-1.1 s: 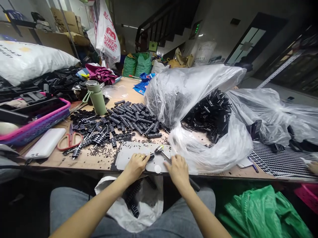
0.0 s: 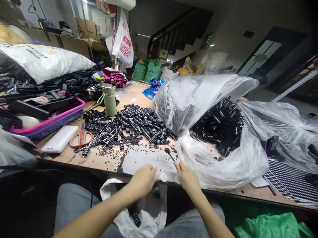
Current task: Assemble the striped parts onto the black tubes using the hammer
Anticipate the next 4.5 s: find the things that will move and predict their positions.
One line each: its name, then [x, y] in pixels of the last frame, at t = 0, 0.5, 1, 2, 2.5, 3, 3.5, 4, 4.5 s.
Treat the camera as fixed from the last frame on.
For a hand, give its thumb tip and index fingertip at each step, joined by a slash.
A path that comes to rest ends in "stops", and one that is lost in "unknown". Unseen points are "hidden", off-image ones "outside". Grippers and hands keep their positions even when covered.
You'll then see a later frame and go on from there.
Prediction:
small hammer with black handle: [178, 167] [182, 173] [182, 173] [182, 173] [182, 173] [182, 173] [182, 173] [182, 173] [179, 169]
black-and-white striped part: hidden hidden [148, 139] [154, 163] [153, 167] [151, 162] [148, 157] [152, 166] [152, 162]
black tube: hidden hidden hidden hidden [158, 165] [126, 130] [163, 164] [156, 165] [156, 161]
left hand: [155, 168]/[156, 164] [149, 135]/[146, 134] [157, 140]/[153, 138] [157, 164]/[155, 166] [156, 166]/[156, 165] unknown
right hand: [175, 163]/[177, 170] [194, 140]/[192, 140] [201, 138]/[198, 140] [167, 148]/[160, 149] [160, 155]/[149, 163] [122, 155]/[138, 108] [156, 185]/[168, 145] [153, 179]/[160, 148] [173, 168]/[176, 165]

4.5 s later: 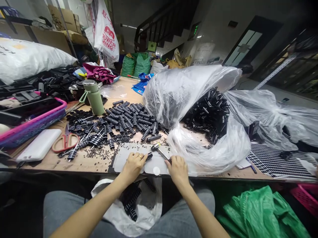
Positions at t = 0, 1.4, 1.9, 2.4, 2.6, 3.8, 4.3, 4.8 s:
black tube: hidden hidden hidden hidden hidden [191, 130] [155, 145] [158, 157]
right hand: [165, 161]/[168, 158] [141, 185]/[140, 182] unknown

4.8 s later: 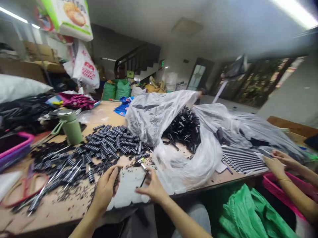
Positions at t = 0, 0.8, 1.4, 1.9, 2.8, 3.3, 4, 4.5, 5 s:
small hammer with black handle: [155, 180] [155, 180] [155, 180] [153, 179] [136, 194] [146, 178] [153, 184] stops
black-and-white striped part: [116, 178] [126, 191] [127, 188] [127, 186] hidden hidden hidden hidden hidden
black tube: [144, 180] [130, 189] [134, 186] [132, 183] [120, 189] hidden hidden hidden hidden
black-and-white striped part: hidden hidden hidden hidden hidden hidden hidden [100, 164] [123, 174]
left hand: [119, 170]/[122, 166] [132, 171]/[135, 174] [131, 189]/[134, 181] [122, 189]/[131, 180] [135, 191]/[136, 177] outside/[127, 232] [115, 191]/[118, 184] [105, 163]/[98, 157] [129, 172]/[124, 164]
right hand: [136, 192]/[145, 169] [128, 209]/[132, 168] [130, 204]/[134, 174] [153, 177]/[154, 180] [137, 196]/[138, 205] [130, 164]/[131, 165] [109, 157]/[115, 153] [116, 168]/[115, 166] unknown

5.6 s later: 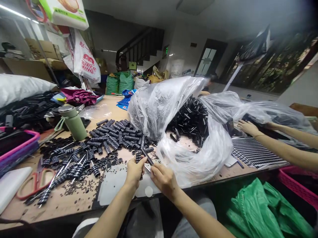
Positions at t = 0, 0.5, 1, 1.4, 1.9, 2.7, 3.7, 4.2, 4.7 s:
small hammer with black handle: [157, 178] [157, 178] [157, 178] [157, 178] [157, 178] [160, 180] [165, 175] [149, 159] [149, 159]
large clear plastic bag of black tubes: [180, 127] [180, 127] [180, 127] [180, 127] [180, 127] [180, 127] [180, 127] [180, 127] [186, 124]
black-and-white striped part: [139, 164] [132, 174] [124, 188] [132, 188] [132, 184] [132, 180] hidden hidden hidden
black tube: [148, 157] [141, 181] [143, 179] [137, 187] [138, 176] [137, 178] hidden hidden hidden
right hand: [152, 171]/[150, 168] [142, 207]/[139, 163] [140, 200]/[145, 163] [136, 211]/[138, 166] [132, 204]/[138, 167] [162, 186]/[161, 192] [165, 175]/[166, 178] [163, 148]/[170, 140] [147, 130]/[157, 119]

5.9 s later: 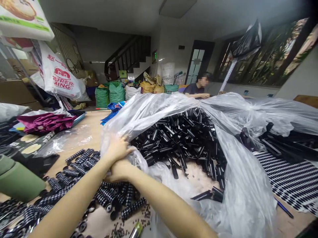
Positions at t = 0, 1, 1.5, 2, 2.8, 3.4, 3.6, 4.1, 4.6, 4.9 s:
large clear plastic bag of black tubes: [184, 155] [182, 158] [182, 160] [176, 164] [185, 181] stops
left hand: [131, 147]/[128, 145] [121, 167]/[113, 156] unknown
right hand: [104, 175]/[106, 166] [151, 146]/[147, 140] [185, 160]/[184, 150] [190, 163]/[186, 150] [188, 174]/[185, 165] outside outside outside outside outside

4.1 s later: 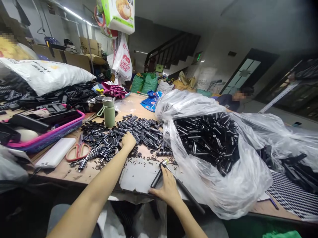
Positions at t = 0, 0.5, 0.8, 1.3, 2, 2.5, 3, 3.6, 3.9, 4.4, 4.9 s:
small hammer with black handle: [182, 186] [182, 186] [182, 186] [182, 186] [182, 186] [182, 186] [182, 186] [178, 183] [173, 183] [173, 181] [176, 183]
black tube: [157, 178] [158, 178] [158, 180] [159, 181] [154, 178] [150, 181] [153, 177] [150, 175] [144, 174] hidden hidden
black-and-white striped part: hidden hidden [145, 168] [145, 169] [150, 177] [147, 181] [150, 178] [146, 175] [143, 174] hidden hidden
left hand: [132, 137]/[129, 133] [138, 145]/[139, 137] [145, 170]/[146, 161] [145, 162]/[145, 158] [156, 159]/[156, 165] [157, 165]/[155, 173] [147, 180]/[153, 176] [142, 178]/[150, 173] [155, 191]/[151, 172] [150, 192]/[158, 184] [147, 209]/[152, 203]
right hand: [151, 190]/[161, 165] [154, 191]/[162, 166] [154, 192]/[163, 168] [154, 195]/[164, 169] [149, 203]/[157, 160] [142, 197]/[152, 164] [154, 192]/[161, 171] [176, 188]/[174, 192] [172, 189]/[169, 195] [174, 184]/[175, 191] [169, 150]/[167, 152]

